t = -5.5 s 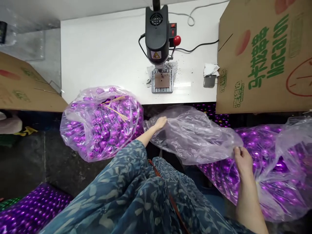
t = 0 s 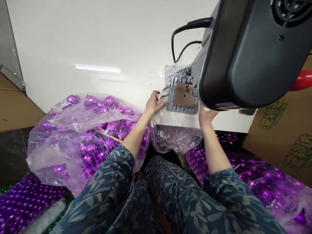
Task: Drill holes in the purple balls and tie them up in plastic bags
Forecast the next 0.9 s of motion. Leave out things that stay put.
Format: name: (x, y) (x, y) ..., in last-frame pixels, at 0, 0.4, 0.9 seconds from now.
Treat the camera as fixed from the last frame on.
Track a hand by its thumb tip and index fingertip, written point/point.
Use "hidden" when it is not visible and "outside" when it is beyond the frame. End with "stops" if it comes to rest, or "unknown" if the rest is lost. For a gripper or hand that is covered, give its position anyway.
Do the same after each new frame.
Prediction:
left hand: (165, 102)/(160, 94) (188, 123)/(192, 123) (194, 112)/(194, 113)
right hand: (194, 105)/(199, 101) (198, 117)/(198, 115) (196, 108)/(199, 112)

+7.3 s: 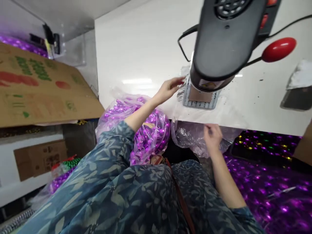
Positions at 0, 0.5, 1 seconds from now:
plastic bag of purple balls: (136, 129) (127, 137) (119, 137)
left hand: (173, 89)/(178, 84) (127, 140)/(110, 137) (115, 136)/(114, 135)
right hand: (206, 126)/(204, 125) (139, 118)/(138, 105) (148, 126)/(154, 123)

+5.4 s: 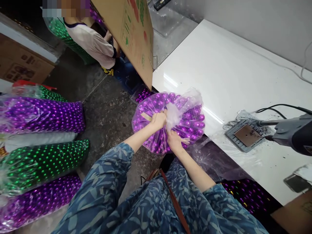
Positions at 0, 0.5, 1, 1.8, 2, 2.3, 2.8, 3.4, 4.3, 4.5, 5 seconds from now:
yellow tie strip: (165, 127) (169, 111) (154, 129) (163, 117) (164, 127) (165, 126) (167, 127) (169, 127) (167, 116) (167, 128) (162, 130)

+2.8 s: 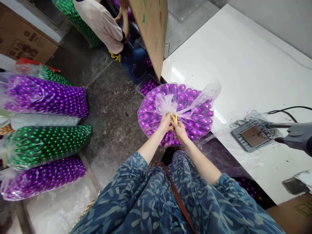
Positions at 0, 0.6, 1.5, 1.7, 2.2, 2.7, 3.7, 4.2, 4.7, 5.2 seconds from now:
yellow tie strip: (175, 120) (178, 120) (176, 109) (174, 120) (170, 122) (169, 121) (171, 121) (178, 107) (174, 115) (174, 116)
left hand: (170, 113)/(172, 115) (174, 116)/(172, 114) (175, 119)/(177, 118) (174, 117)/(176, 117) (173, 116)/(173, 117) (173, 114)/(172, 116) (177, 119)/(173, 122) (174, 116)/(174, 114) (173, 115)/(170, 115) (172, 116)/(172, 118)
right hand: (171, 118)/(170, 124) (178, 118)/(178, 125) (171, 119)/(171, 120) (173, 116)/(174, 116) (173, 111)/(172, 110) (175, 115)/(174, 113) (173, 113)/(177, 112) (175, 117)/(173, 115) (175, 118)/(175, 119) (172, 113)/(173, 112)

